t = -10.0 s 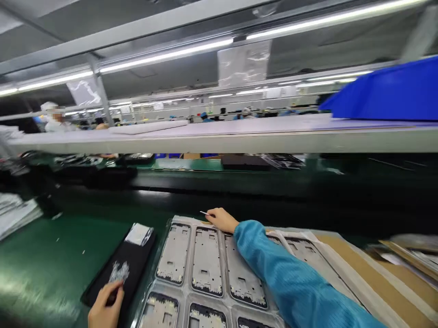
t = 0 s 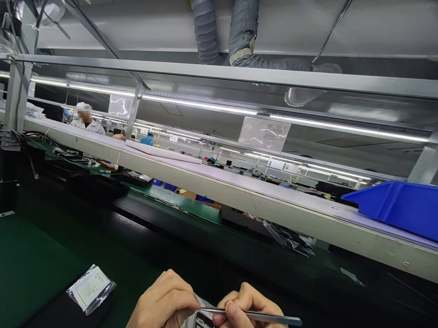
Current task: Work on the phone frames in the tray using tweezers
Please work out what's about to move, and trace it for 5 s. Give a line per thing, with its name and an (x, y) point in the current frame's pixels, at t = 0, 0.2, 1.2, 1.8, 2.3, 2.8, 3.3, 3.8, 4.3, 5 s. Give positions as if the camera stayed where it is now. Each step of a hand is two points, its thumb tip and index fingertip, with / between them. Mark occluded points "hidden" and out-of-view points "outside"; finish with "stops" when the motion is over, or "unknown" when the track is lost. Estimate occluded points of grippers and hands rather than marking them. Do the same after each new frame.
metal tweezers: hidden (241, 289) (220, 297) (223, 301) (228, 305) (226, 302) (212, 298) (192, 311) (189, 312) (187, 313)

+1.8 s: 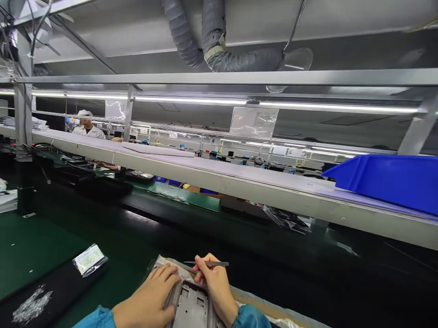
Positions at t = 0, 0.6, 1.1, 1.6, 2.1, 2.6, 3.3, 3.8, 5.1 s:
metal tweezers: (207, 263) (210, 265) (209, 264) (196, 260) (181, 271) (179, 273) (178, 274) (177, 274) hidden
phone frame with blue strips: hidden hidden (152, 305) (145, 321) (143, 324) (141, 325) outside outside (142, 327)
left hand: (169, 311)/(183, 282) (165, 304)/(175, 286) (149, 278)/(157, 258) (153, 283)/(165, 267) (145, 286)/(158, 273) (143, 281)/(157, 266) (146, 285)/(159, 273) (148, 289)/(157, 279) (146, 289)/(159, 285)
right hand: (196, 255)/(200, 268) (201, 256)/(203, 267) (196, 256)/(201, 268) (179, 252)/(187, 263) (163, 265)/(173, 278) (162, 266)/(171, 280) (158, 268)/(168, 280) (161, 274)/(168, 282) (194, 256)/(197, 266)

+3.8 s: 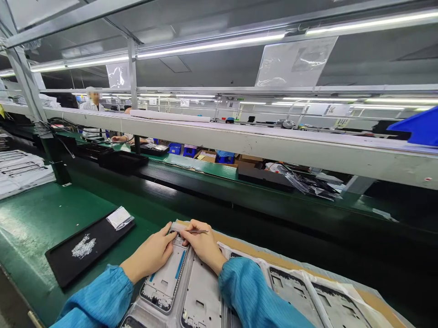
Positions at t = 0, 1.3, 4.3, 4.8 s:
clear tray of phone frames: (226, 310) (226, 310) (223, 292) (201, 283)
left hand: (170, 242)/(178, 234) (168, 242)/(180, 239) (138, 262)/(152, 255) (78, 251)/(78, 247)
right hand: (181, 231)/(187, 237) (212, 217)/(215, 225) unknown

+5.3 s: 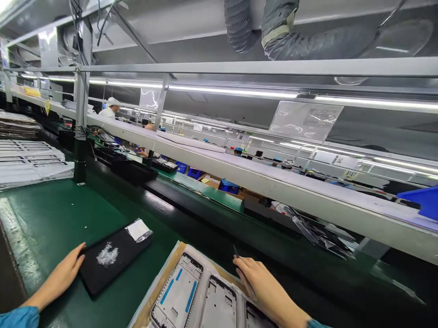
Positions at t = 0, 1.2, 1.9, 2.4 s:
right hand: (239, 270)/(230, 270) (227, 262)/(223, 268) stops

